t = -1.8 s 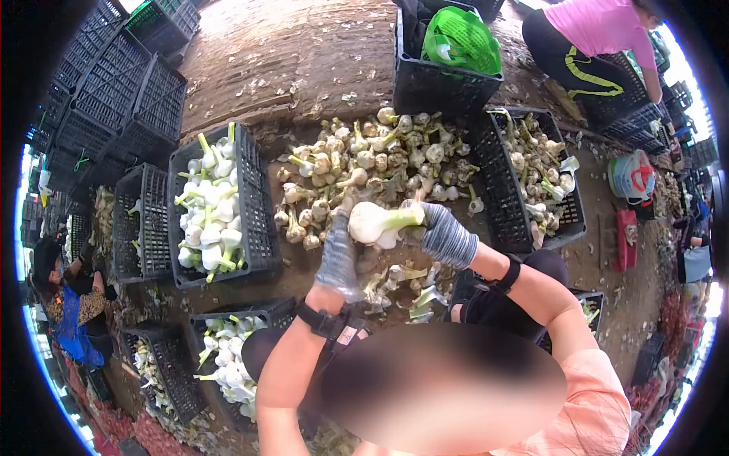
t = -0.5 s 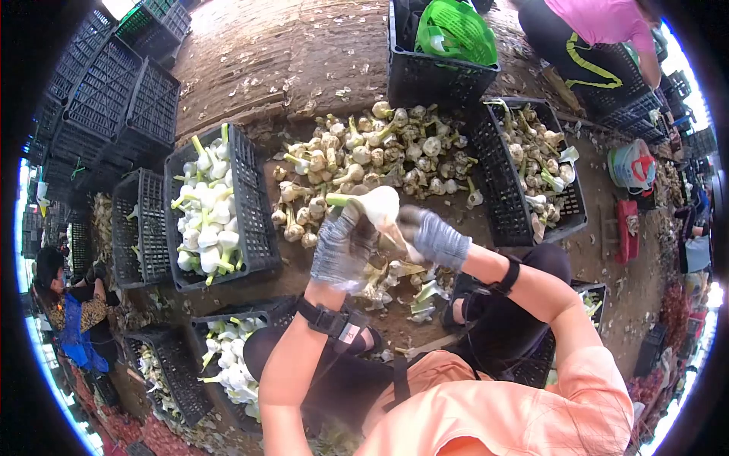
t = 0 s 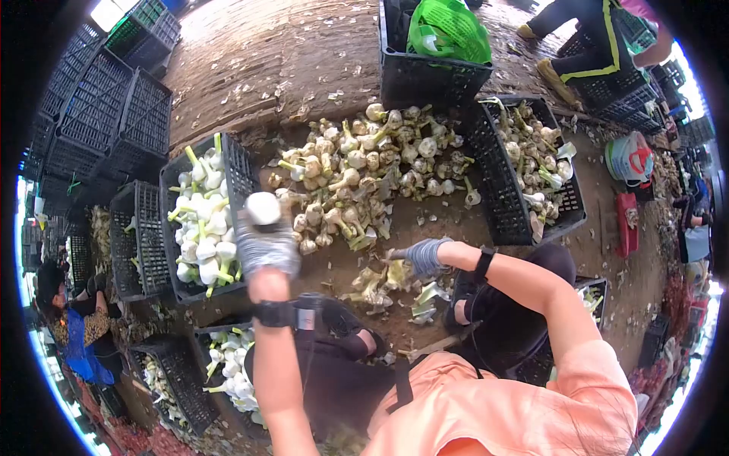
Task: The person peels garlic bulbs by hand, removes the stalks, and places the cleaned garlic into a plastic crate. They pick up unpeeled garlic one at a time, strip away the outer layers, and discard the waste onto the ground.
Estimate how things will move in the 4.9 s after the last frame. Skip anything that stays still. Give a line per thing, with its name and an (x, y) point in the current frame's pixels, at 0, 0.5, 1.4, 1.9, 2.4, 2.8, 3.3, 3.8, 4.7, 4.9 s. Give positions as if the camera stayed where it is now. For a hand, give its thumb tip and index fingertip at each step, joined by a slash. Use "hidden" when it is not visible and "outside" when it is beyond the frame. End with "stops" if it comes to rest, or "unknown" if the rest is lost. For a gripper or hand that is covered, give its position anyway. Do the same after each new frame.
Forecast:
garlic bulb with green stalk: (263, 209) (166, 192) hidden hidden hidden hidden hidden hidden hidden hidden
large garlic bulb with stalk: hidden hidden (374, 207) (375, 225) (378, 203) (375, 226) (361, 232) (369, 225) (348, 215) (334, 214)
left hand: (248, 206)/(260, 200) (260, 192)/(272, 189) (387, 236)/(361, 194) (370, 241)/(361, 202) (396, 245)/(352, 187) (386, 251)/(385, 214) (325, 198)/(367, 216) (381, 220)/(361, 203) (318, 210)/(334, 207) (305, 210)/(322, 208)
right hand: (401, 272)/(399, 255) (426, 148)/(438, 144) (391, 188)/(395, 193) (390, 206)/(388, 197) (402, 198)/(393, 199) (400, 217)/(383, 219) (392, 264)/(385, 249) (400, 243)/(396, 207) (419, 251)/(394, 240) (391, 276)/(379, 269)

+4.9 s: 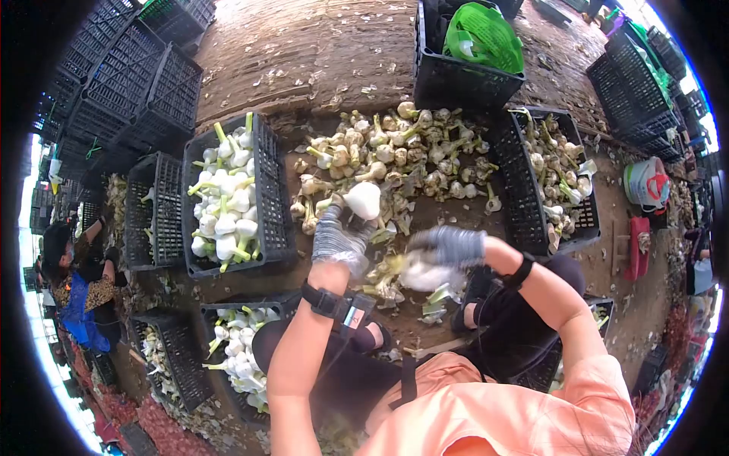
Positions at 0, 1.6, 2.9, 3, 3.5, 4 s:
garlic bulb with stalk: hidden (397, 198) (395, 233) (396, 234) (405, 212) (385, 201)
left hand: (336, 193)/(352, 194) (412, 215)/(392, 173) (377, 199)/(401, 222) (379, 200)/(405, 224) (418, 211)/(404, 198) (355, 187)/(376, 181)
right hand: (414, 266)/(402, 259) (407, 189)/(403, 186) (422, 259)/(409, 236) (423, 254)/(409, 233) (434, 223)/(425, 205) (426, 235)/(417, 232)

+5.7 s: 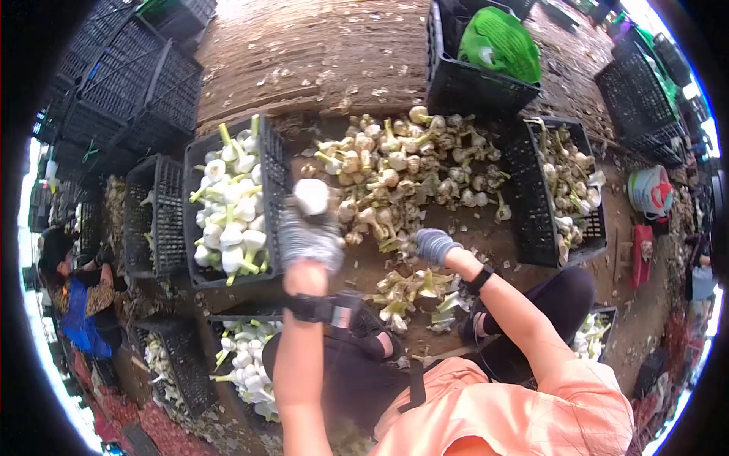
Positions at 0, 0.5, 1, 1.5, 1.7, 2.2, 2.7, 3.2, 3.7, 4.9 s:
garlic bulb with green stalk: hidden hidden (398, 164) (428, 218) (430, 224) (417, 237) (436, 238) (435, 248) (442, 256) (397, 234)
left hand: (299, 194)/(307, 189) (283, 177)/(295, 173) (373, 191)/(352, 170) (451, 240)/(428, 195) (452, 247)/(430, 200) (392, 214)/(413, 227) (442, 234)/(428, 220) (425, 244)/(425, 224) (439, 251)/(435, 232) (370, 239)/(391, 232)
right hand: (406, 247)/(408, 240) (441, 155)/(446, 150) (419, 142)/(426, 133) (445, 203)/(441, 194) (451, 213)/(445, 201) (450, 248)/(447, 230) (460, 252)/(460, 226) (464, 251)/(454, 238) (457, 243)/(455, 225) (503, 252)/(482, 229)

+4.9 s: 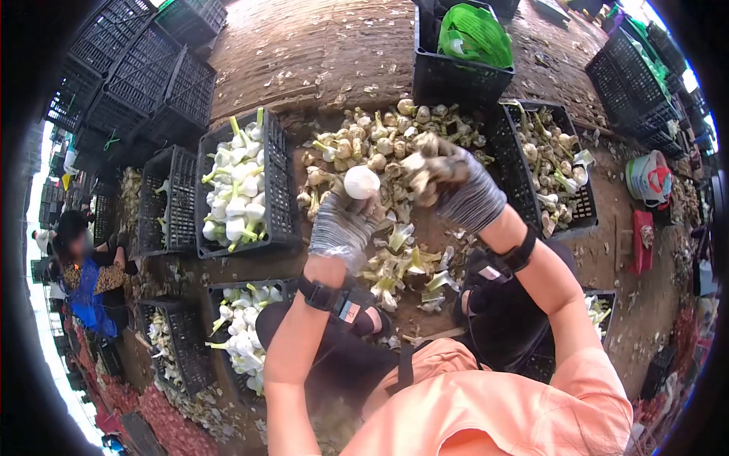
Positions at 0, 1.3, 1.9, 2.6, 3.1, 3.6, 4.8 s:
garlic bulb with stalk: hidden (325, 193) (386, 228) (396, 209) (384, 227) (394, 210) (388, 202)
left hand: (337, 184)/(357, 182) (257, 265)/(251, 249) (371, 233)/(380, 213) (411, 218)/(394, 187) (367, 187)/(395, 204) (406, 201)/(401, 192) (361, 199)/(373, 200)
right hand: (427, 168)/(413, 155) (336, 192)/(337, 184) (410, 227)/(401, 212) (422, 200)/(419, 192) (416, 233)/(411, 219) (431, 203)/(424, 184) (438, 212)/(426, 195)

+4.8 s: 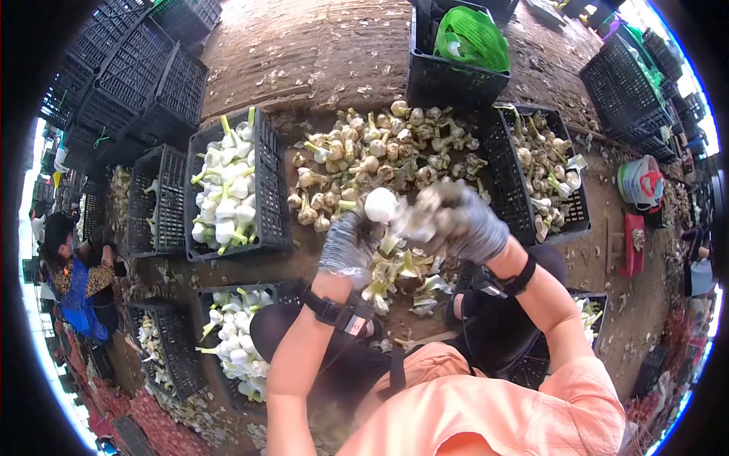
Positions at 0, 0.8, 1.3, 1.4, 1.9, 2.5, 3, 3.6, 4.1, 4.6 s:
garlic bulb with stalk: (380, 205) (200, 231) hidden hidden hidden hidden hidden hidden hidden hidden
garlic bulb with green stalk: hidden hidden hidden hidden (343, 191) (384, 198) (378, 209) (392, 202) (393, 211) (402, 206)
left hand: (357, 203)/(369, 205) (183, 233)/(194, 224) (243, 192)/(252, 187) (260, 192)/(268, 189) (343, 197)/(327, 182) (398, 219)/(376, 181) (356, 191)/(385, 206) (402, 201)/(393, 185) (401, 215)/(394, 187) (383, 215)/(389, 194)
right hand: (438, 219)/(426, 202) (408, 257)/(405, 248) (366, 215)/(364, 208) (355, 209)/(356, 203) (352, 169)/(352, 171) (401, 187)/(401, 176) (408, 214)/(403, 199) (419, 205)/(411, 191) (434, 196)/(426, 182) (427, 184)/(420, 177)

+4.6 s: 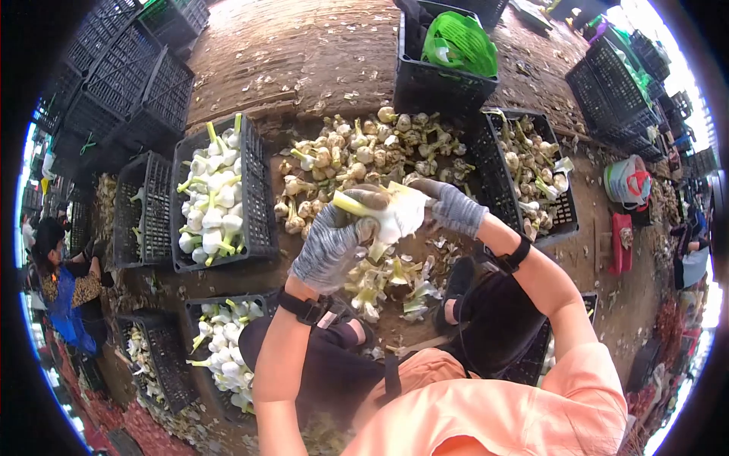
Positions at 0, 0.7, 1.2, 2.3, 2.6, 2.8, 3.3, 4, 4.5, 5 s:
garlic bulb with green stalk: (394, 214) (371, 203) (378, 202) (331, 207) (214, 207) hidden hidden hidden hidden hidden
left hand: (378, 225)/(383, 203) (349, 206)/(353, 185) (357, 205)/(360, 192) (305, 195)/(322, 199) (199, 211)/(214, 203) (175, 202)/(188, 195) (270, 198)/(276, 195) (391, 228)/(367, 185) (398, 226)/(384, 184) (374, 207)/(382, 183)
right hand: (418, 191)/(410, 184) (421, 257)/(404, 250) (390, 190)/(391, 194) (396, 229)/(399, 219) (394, 255)/(393, 247) (376, 246)/(375, 238) (349, 207)/(339, 202) (384, 186)/(385, 187) (411, 183)/(404, 182) (411, 192)/(403, 182)

